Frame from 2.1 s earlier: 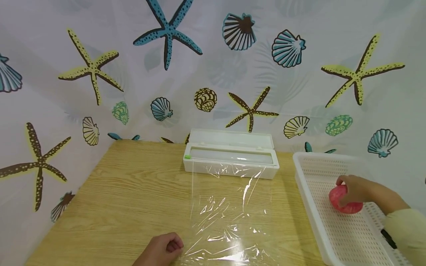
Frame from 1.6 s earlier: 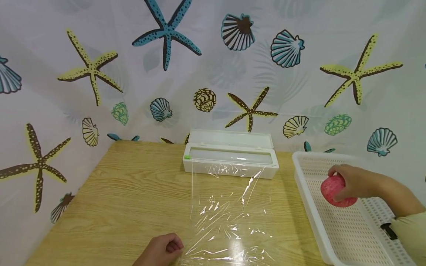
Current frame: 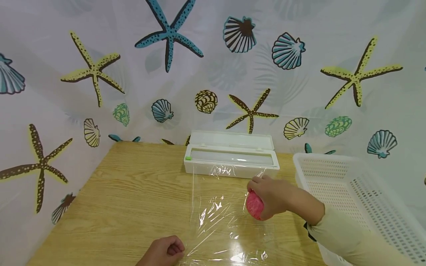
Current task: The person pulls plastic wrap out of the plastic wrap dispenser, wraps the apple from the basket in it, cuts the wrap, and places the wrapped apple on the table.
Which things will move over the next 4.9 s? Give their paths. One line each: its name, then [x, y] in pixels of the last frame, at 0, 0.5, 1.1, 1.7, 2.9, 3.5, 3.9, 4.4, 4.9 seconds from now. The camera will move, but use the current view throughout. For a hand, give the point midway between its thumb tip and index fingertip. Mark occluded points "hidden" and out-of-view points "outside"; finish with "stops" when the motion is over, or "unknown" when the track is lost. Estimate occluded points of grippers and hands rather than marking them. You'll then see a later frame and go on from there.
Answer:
red apple: [260, 204] [242, 210] [234, 215] stops
right hand: [254, 201] [238, 207] [229, 210] [227, 210] [261, 220] [269, 240] [274, 263] stops

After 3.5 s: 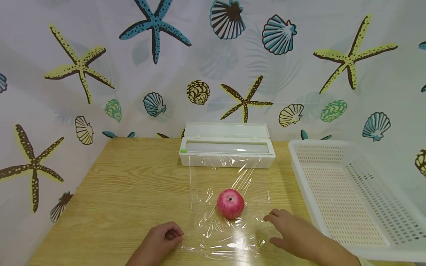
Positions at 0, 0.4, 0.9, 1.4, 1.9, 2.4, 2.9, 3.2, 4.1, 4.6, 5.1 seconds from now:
clear plastic wrap sheet: [229, 211] [229, 211] [229, 211] [230, 210] [229, 205] [229, 197] [229, 192] [228, 190] stops
left hand: [187, 233] [186, 232] [185, 232] [185, 233] [181, 224] [181, 213] [183, 201] [184, 198] [189, 188] [190, 189] [193, 189]
right hand: [266, 227] [271, 248] [272, 253] [271, 251] [268, 237] [274, 218] [274, 205] [272, 202] [267, 195] [263, 198] [258, 198]

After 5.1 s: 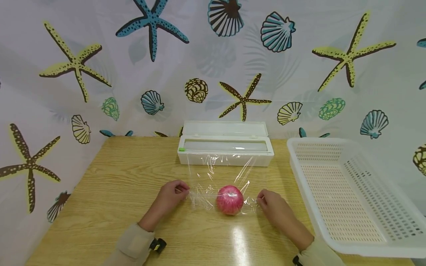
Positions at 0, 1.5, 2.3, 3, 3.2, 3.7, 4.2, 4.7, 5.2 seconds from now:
red apple: [230, 200] [230, 200] [230, 200] [230, 196] [231, 196] [230, 195] [230, 194] [231, 192] [232, 184]
clear plastic wrap sheet: [227, 187] [227, 186] [228, 185] [230, 183] [230, 182] [229, 181] [230, 180] [230, 178] [231, 174]
left hand: [191, 188] [204, 196] [217, 196] [226, 193] [227, 192] [228, 191] [227, 188] [227, 185] [226, 178]
right hand: [257, 196] [250, 199] [240, 199] [235, 195] [235, 194] [233, 192] [235, 191] [235, 188] [235, 184]

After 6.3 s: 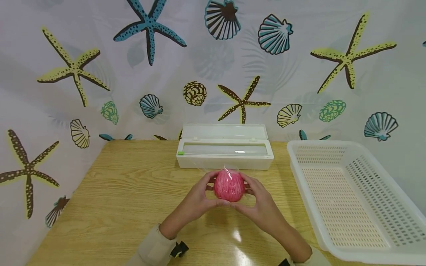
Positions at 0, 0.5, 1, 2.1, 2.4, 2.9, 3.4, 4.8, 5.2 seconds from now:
red apple: [229, 185] [229, 184] [228, 185] [229, 188] [229, 190] [229, 189] [227, 192] [228, 197] [230, 197]
clear plastic wrap sheet: [228, 176] [228, 175] [228, 176] [228, 179] [228, 181] [228, 181] [227, 184] [226, 189] [228, 190]
left hand: [227, 184] [229, 181] [228, 179] [229, 185] [229, 187] [229, 187] [228, 188] [228, 193] [224, 190]
right hand: [235, 185] [235, 184] [235, 183] [235, 187] [236, 188] [238, 196] [232, 196] stops

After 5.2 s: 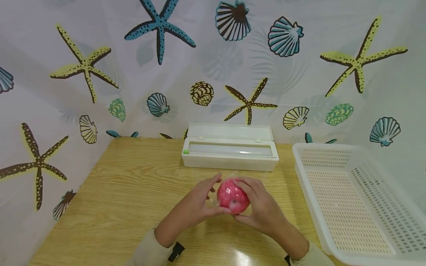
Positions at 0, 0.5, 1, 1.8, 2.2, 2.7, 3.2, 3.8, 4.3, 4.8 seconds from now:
left hand: [228, 190] [230, 199] [232, 196] [235, 195] [234, 193] [234, 189] [232, 187] [232, 187] [230, 186] [228, 194]
right hand: [232, 195] [234, 193] [234, 192] [235, 190] [241, 190] [243, 199] [238, 194] [235, 191] stops

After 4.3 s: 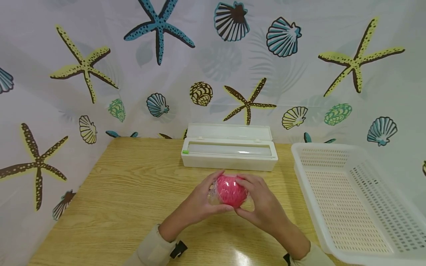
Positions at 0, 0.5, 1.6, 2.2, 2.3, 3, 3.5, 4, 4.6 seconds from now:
left hand: [229, 185] [227, 193] [233, 196] [237, 196] [237, 196] [233, 192] [231, 191] [229, 189] [230, 187]
right hand: [235, 190] [237, 188] [237, 189] [237, 189] [237, 189] [241, 198] [240, 199] [236, 194] [233, 193]

